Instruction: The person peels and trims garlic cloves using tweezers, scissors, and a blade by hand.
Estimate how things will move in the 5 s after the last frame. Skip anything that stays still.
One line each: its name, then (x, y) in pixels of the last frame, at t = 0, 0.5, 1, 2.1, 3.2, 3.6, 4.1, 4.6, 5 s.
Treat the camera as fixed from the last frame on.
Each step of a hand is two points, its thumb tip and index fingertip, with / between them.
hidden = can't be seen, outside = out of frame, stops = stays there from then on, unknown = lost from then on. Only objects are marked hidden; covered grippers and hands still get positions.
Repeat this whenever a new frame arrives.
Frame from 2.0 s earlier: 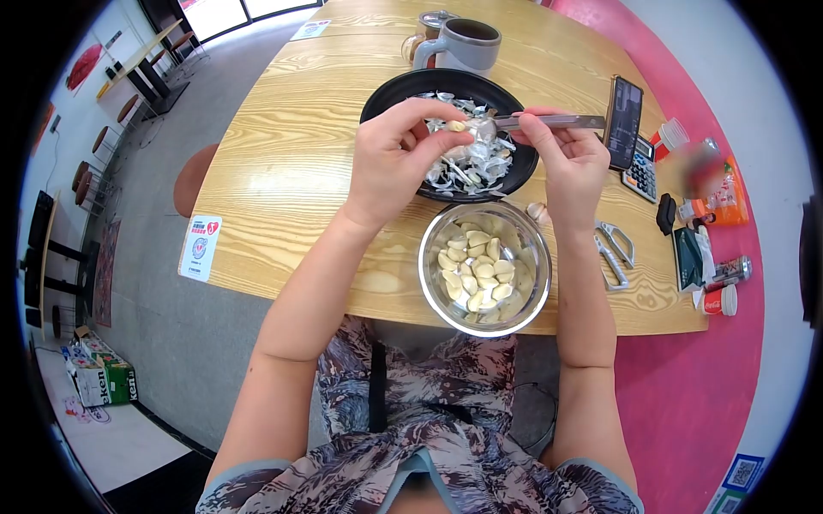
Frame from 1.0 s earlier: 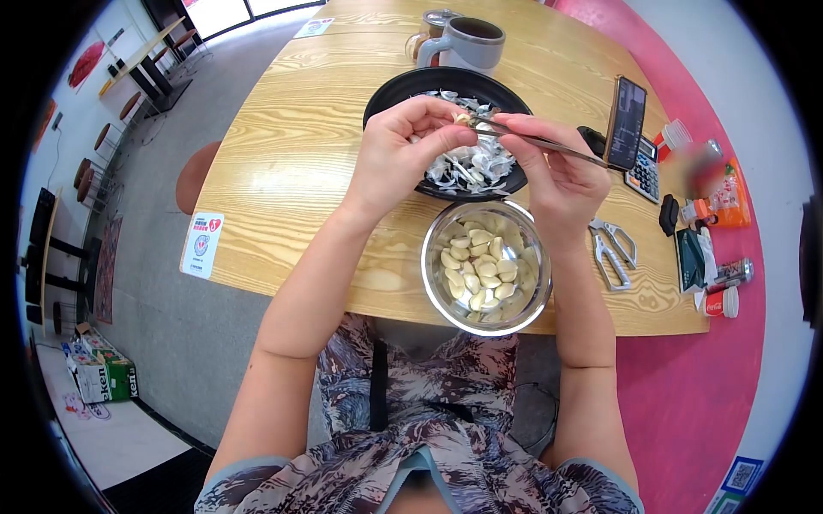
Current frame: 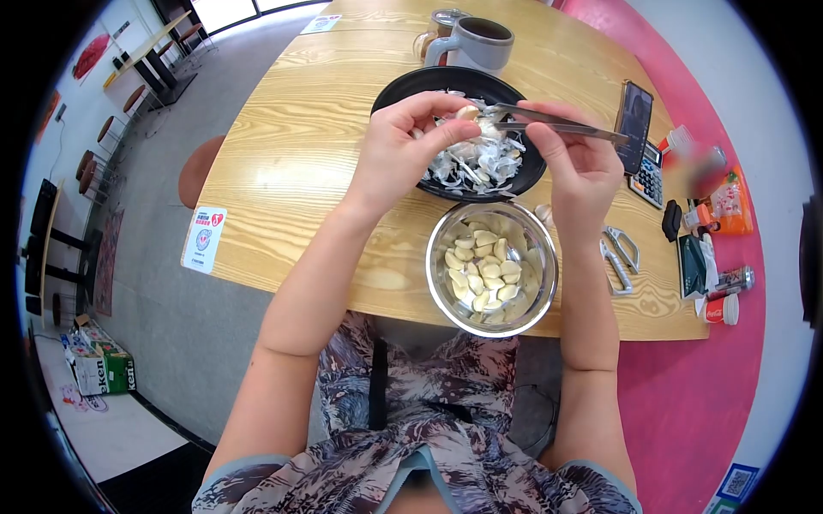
metal tweezers: (561, 125) (548, 140) (557, 138) (557, 129) (549, 136) (567, 133) (567, 123) (558, 128) (562, 129)
garlic clove: (468, 113) (469, 122) (469, 117) (467, 122) (474, 131) (472, 127) (467, 118) (469, 113) (477, 125)
left hand: (474, 127)/(473, 109) (475, 139)/(473, 122) (479, 135)/(478, 104) (475, 143)/(473, 117) (478, 141)/(490, 117) (479, 146)/(479, 121) (471, 129)/(472, 111) (462, 117)/(473, 92) (474, 135)/(486, 109)
right hand: (535, 126)/(541, 105) (517, 144)/(521, 122) (525, 140)/(533, 118) (525, 133)/(536, 106) (521, 140)/(526, 120) (541, 132)/(545, 116) (545, 123)/(547, 114) (532, 130)/(540, 106) (537, 129)/(540, 111)

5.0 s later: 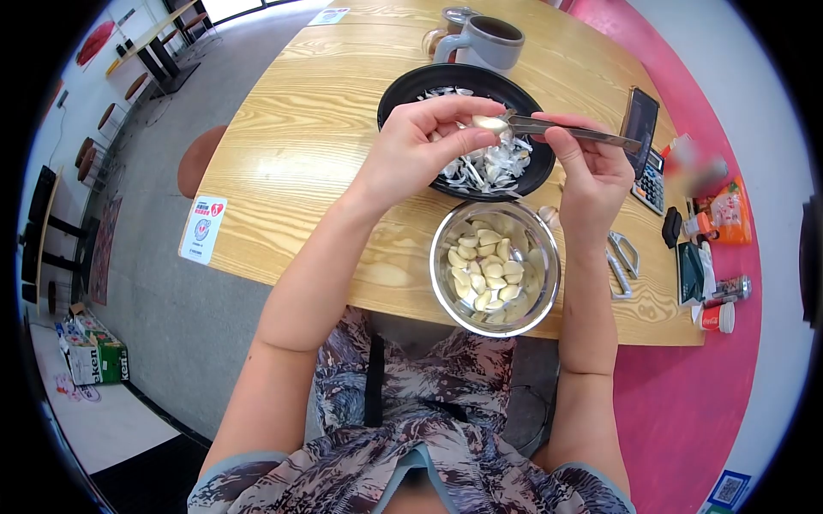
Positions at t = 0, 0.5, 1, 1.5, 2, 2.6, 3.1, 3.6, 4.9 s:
metal tweezers: (574, 132) (563, 138) (568, 133) (557, 122) (563, 125) (537, 126) (548, 134) stops
garlic clove: (489, 123) (483, 112) (468, 90) (458, 92) (504, 239) hidden hidden hidden hidden
left hand: (485, 133)/(498, 108) (478, 124)/(487, 106) (457, 94)/(474, 88) (441, 80)/(472, 91) (503, 214)/(525, 192) (470, 124)/(481, 106) (477, 132)/(485, 114) (475, 135)/(489, 119) (484, 138)/(502, 110)
right hand: (548, 131)/(552, 113) (543, 136)/(545, 121) (547, 132)/(547, 117) (532, 123)/(534, 118) (550, 116)/(546, 121) (514, 137)/(517, 117) (523, 137)/(528, 117) stops

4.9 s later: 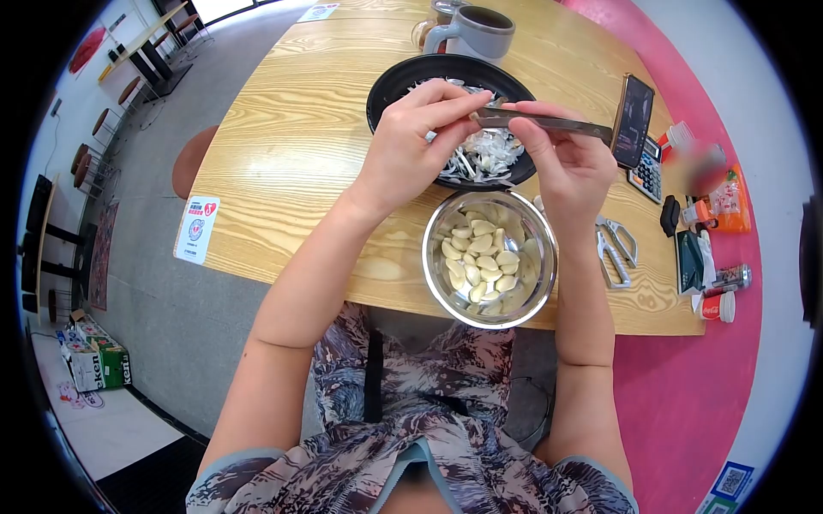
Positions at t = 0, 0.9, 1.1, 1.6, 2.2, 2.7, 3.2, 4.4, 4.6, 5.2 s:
metal tweezers: (543, 123) (560, 118) (549, 120) (552, 118) (557, 117) (560, 117) (531, 125) (550, 117) stops
garlic clove: (473, 116) (476, 109) (477, 115) (470, 100) (480, 115) (481, 114) (476, 95) (488, 116) stops
left hand: (474, 127)/(491, 98) (472, 120)/(473, 102) (475, 124)/(478, 106) (472, 116)/(471, 96) (471, 120)/(476, 104) (481, 123)/(482, 109) (466, 104)/(470, 92) (479, 125)/(493, 103) stops
right hand: (517, 126)/(521, 107) (537, 112)/(542, 98) (526, 120)/(532, 103) (532, 113)/(535, 106) (540, 115)/(538, 99) (544, 111)/(539, 102) (512, 122)/(509, 117) (556, 111)/(534, 103) (557, 111)/(534, 102) (558, 113)/(542, 105)

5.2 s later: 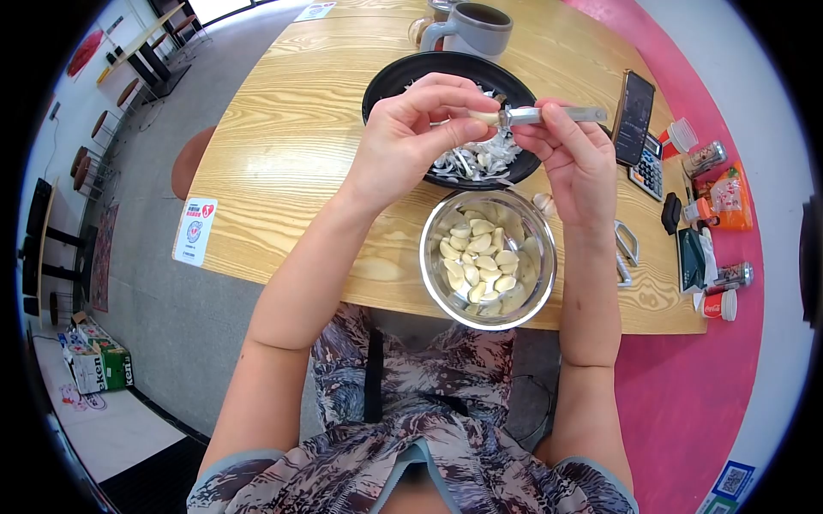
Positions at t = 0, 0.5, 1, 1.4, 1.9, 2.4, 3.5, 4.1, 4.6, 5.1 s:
garlic clove: (484, 117) (480, 112) (473, 100) (469, 97) (480, 101) (481, 109) (470, 93) (482, 108) stops
left hand: (476, 125)/(491, 107) (477, 127)/(485, 102) (469, 111)/(477, 90) (465, 107)/(475, 90) (470, 116)/(479, 94) (471, 121)/(479, 101) (456, 92)/(469, 84) (473, 112)/(484, 97) unknown
right hand: (557, 111)/(540, 102) (550, 109)/(534, 102) (568, 106)/(554, 97) (555, 106)/(549, 101) (551, 106)/(547, 92) (551, 109)/(543, 100) (548, 108)/(551, 92) (542, 116)/(545, 99) (549, 112)/(549, 96) (541, 117)/(546, 104)

